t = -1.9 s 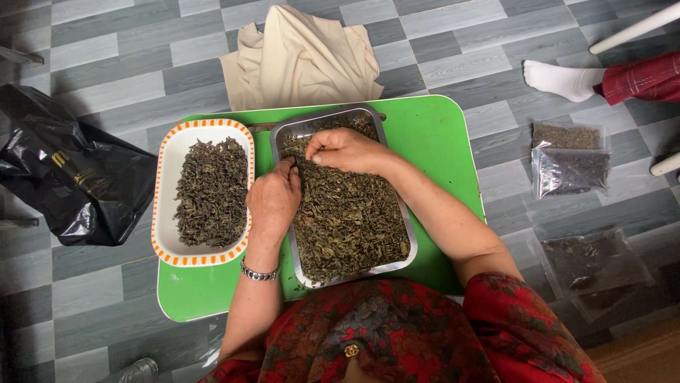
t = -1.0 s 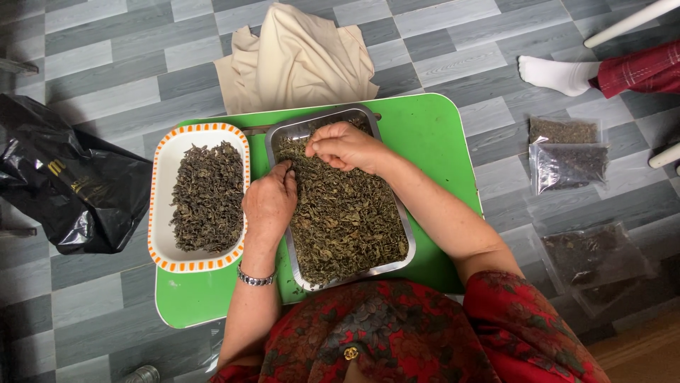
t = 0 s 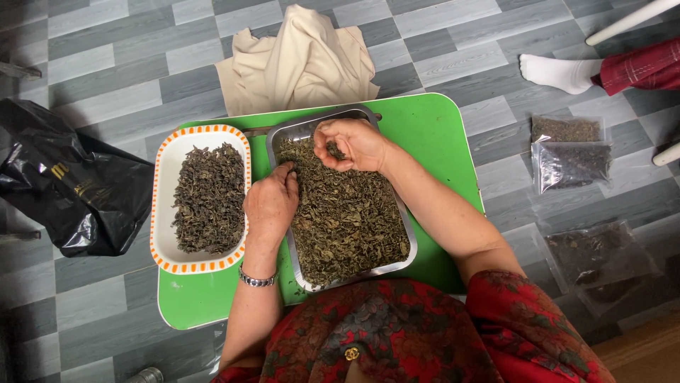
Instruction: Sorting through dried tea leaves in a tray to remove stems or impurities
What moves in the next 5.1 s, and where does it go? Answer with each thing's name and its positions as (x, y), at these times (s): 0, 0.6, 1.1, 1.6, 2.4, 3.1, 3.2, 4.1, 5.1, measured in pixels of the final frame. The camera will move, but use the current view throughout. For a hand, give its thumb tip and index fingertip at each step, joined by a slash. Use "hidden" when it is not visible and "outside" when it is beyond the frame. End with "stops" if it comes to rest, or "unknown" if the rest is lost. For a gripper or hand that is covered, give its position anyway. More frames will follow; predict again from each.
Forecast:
left hand: (291, 175)/(294, 166) (293, 176)/(296, 167) (309, 177)/(312, 171) (316, 179)/(320, 173) (268, 148)/(277, 154) (277, 149)/(288, 159) (277, 149)/(291, 158) (256, 146)/(271, 153) (257, 146)/(273, 154)
right hand: (321, 131)/(320, 142) (328, 179)/(317, 179) (342, 140)/(338, 147) (343, 139)/(338, 146) (320, 171)/(314, 170) (316, 150)/(314, 155) (318, 147)/(313, 154) (312, 193)/(306, 183) (314, 168)/(311, 173)

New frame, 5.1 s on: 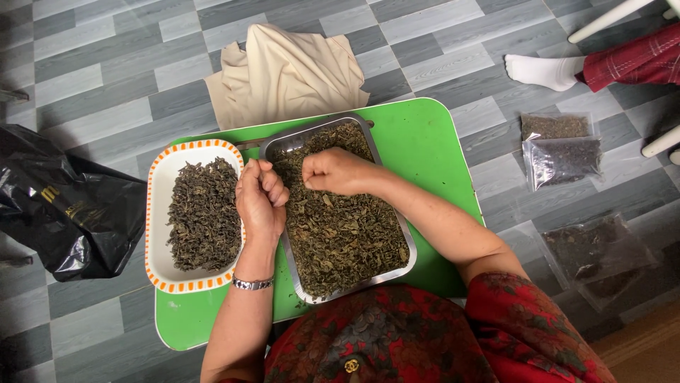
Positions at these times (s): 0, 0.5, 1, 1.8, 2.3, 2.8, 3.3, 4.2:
right hand: (310, 180)/(307, 185) (304, 163)/(302, 172) (314, 206)/(308, 200) (310, 144)/(305, 162) (316, 195)/(304, 189) (318, 167)/(322, 174) (328, 178)/(334, 184) (317, 184)/(308, 181)

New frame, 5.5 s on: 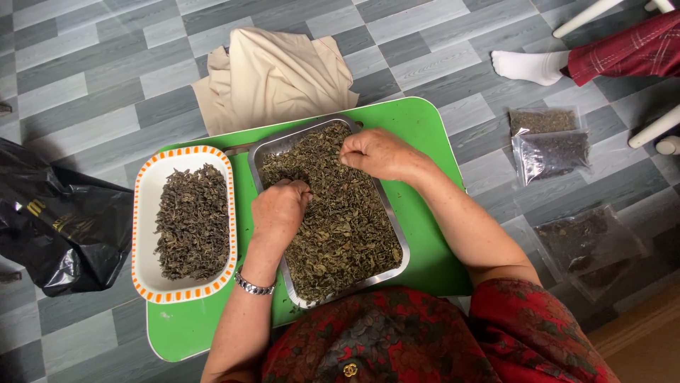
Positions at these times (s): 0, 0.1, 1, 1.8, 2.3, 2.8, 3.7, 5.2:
left hand: (308, 196)/(309, 194) (307, 196)/(308, 195) (267, 178)/(268, 174) (277, 184)/(273, 178) (281, 184)/(286, 180) (107, 206)/(142, 218) (55, 247)/(92, 202) (160, 235)/(116, 221)
right hand: (344, 154)/(338, 160) (345, 163)/(339, 166) (321, 155)/(319, 166) (369, 138)/(358, 132) (382, 128)/(369, 123) (434, 97)/(425, 92) (123, 173)/(132, 187) (377, 98)/(394, 118)

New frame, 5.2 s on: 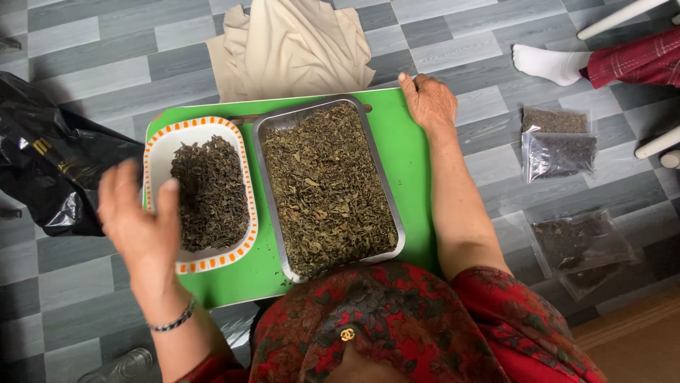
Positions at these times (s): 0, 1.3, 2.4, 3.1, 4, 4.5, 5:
left hand: (170, 184)/(128, 164) (331, 146)/(338, 146) (301, 150)/(308, 130) (280, 152)/(275, 131) (275, 140)/(277, 128) (274, 141)/(275, 128) (286, 141)/(289, 127)
right hand: (403, 73)/(415, 97) (422, 62)/(423, 81) (357, 144)/(357, 151) (335, 170)/(341, 168) (323, 160)/(315, 156) (305, 171)/(304, 170) (318, 146)/(315, 148)

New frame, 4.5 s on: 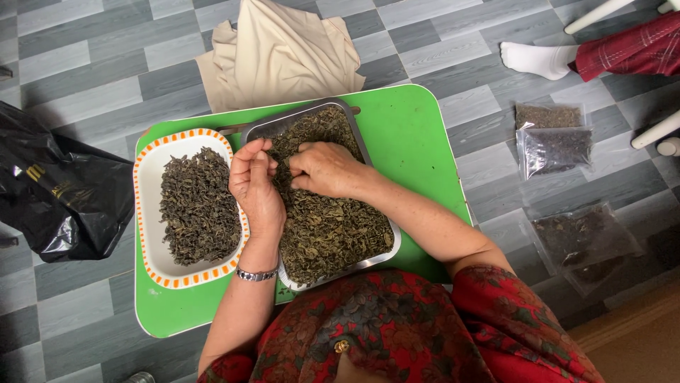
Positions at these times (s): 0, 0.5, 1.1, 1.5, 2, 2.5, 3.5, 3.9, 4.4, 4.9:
left hand: (262, 153)/(262, 140) (274, 153)/(276, 139) (291, 159)/(293, 142) (305, 169)/(300, 152) (304, 171)/(300, 159) (303, 172)/(301, 158) (303, 172)/(301, 156) (305, 172)/(302, 155) (304, 172)/(299, 155) (296, 169)/(283, 146)
right hand: (295, 182)/(294, 181) (307, 155)/(303, 157) (311, 143)/(308, 146) (324, 128)/(323, 123) (335, 130)/(329, 133) (327, 125)/(320, 129) (315, 129)/(316, 131) (320, 130)/(315, 131) (320, 99)/(311, 108) (314, 144)/(307, 143)

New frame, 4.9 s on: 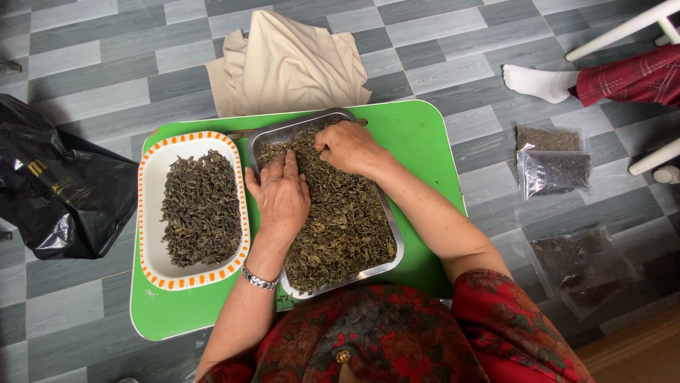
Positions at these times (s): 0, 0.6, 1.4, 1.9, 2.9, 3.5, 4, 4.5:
left hand: (302, 177)/(291, 154) (303, 179)/(293, 153) (301, 179)/(285, 151) (301, 178)/(285, 150) (304, 180)/(296, 155) (306, 181)/(300, 158) (300, 181)/(298, 156) (313, 180)/(314, 160)
right hand: (322, 154)/(315, 152) (323, 142)/(317, 144) (316, 145)/(310, 149) (311, 130)/(307, 137) (319, 158)/(317, 159) (317, 153)/(316, 156) (314, 178)/(314, 176) (319, 129)/(315, 139)

